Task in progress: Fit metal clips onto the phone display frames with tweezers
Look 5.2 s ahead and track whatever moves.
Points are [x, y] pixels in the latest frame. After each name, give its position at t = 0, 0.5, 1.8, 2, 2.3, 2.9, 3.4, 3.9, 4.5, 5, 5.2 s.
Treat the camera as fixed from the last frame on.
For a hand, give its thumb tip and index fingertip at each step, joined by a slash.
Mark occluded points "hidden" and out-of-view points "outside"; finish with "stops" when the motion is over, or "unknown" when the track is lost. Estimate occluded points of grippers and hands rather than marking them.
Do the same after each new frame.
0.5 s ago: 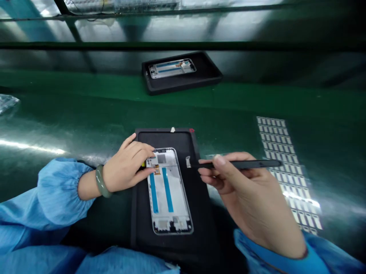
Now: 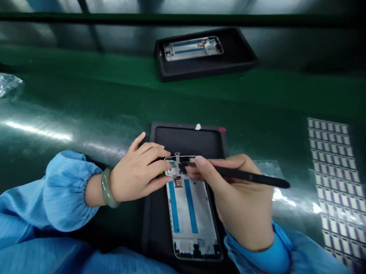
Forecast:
black tweezers: [234, 174] [232, 177] [230, 181] [244, 185] [238, 167] [228, 156] [222, 156] [221, 160] [225, 164] [226, 161] [237, 164]
left hand: [172, 176]/[170, 169] [173, 176]/[169, 170] [175, 177]/[175, 166] [177, 176]/[176, 165] [180, 191]/[177, 165] [179, 187]/[178, 163] stops
right hand: [196, 158]/[211, 166] [192, 161]/[207, 170] [188, 166]/[200, 168] [197, 162]/[208, 165] [204, 156]/[212, 150] [190, 150]/[197, 149] [186, 153]/[191, 151] [184, 155]/[190, 152] [185, 157]/[191, 153] [187, 156]/[194, 153] [191, 156]/[202, 155]

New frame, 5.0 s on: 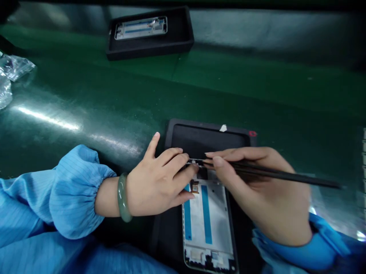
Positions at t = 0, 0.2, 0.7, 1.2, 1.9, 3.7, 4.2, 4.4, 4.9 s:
black tweezers: [266, 173] [282, 178] [274, 183] [277, 185] [277, 180] [257, 180] outside outside hidden
black foam tray: [208, 198] [208, 198] [208, 198] [208, 198] [208, 198] [208, 198] [202, 202] [197, 190] [217, 31]
phone display frame: [208, 214] [208, 214] [208, 214] [208, 214] [208, 214] [208, 214] [201, 213] [195, 200] [210, 20]
left hand: [200, 193]/[198, 166] [199, 192]/[197, 166] [194, 161]/[191, 160] [193, 159]/[190, 161] [194, 165]/[190, 160] [194, 167]/[188, 160] [309, 265]/[243, 209] [262, 207]/[241, 191] [211, 51]/[201, 60]
right hand: [212, 160]/[222, 158] [217, 161]/[232, 161] [210, 168]/[220, 163] [213, 168]/[223, 164] [211, 165]/[220, 160] [205, 162]/[208, 160] unknown

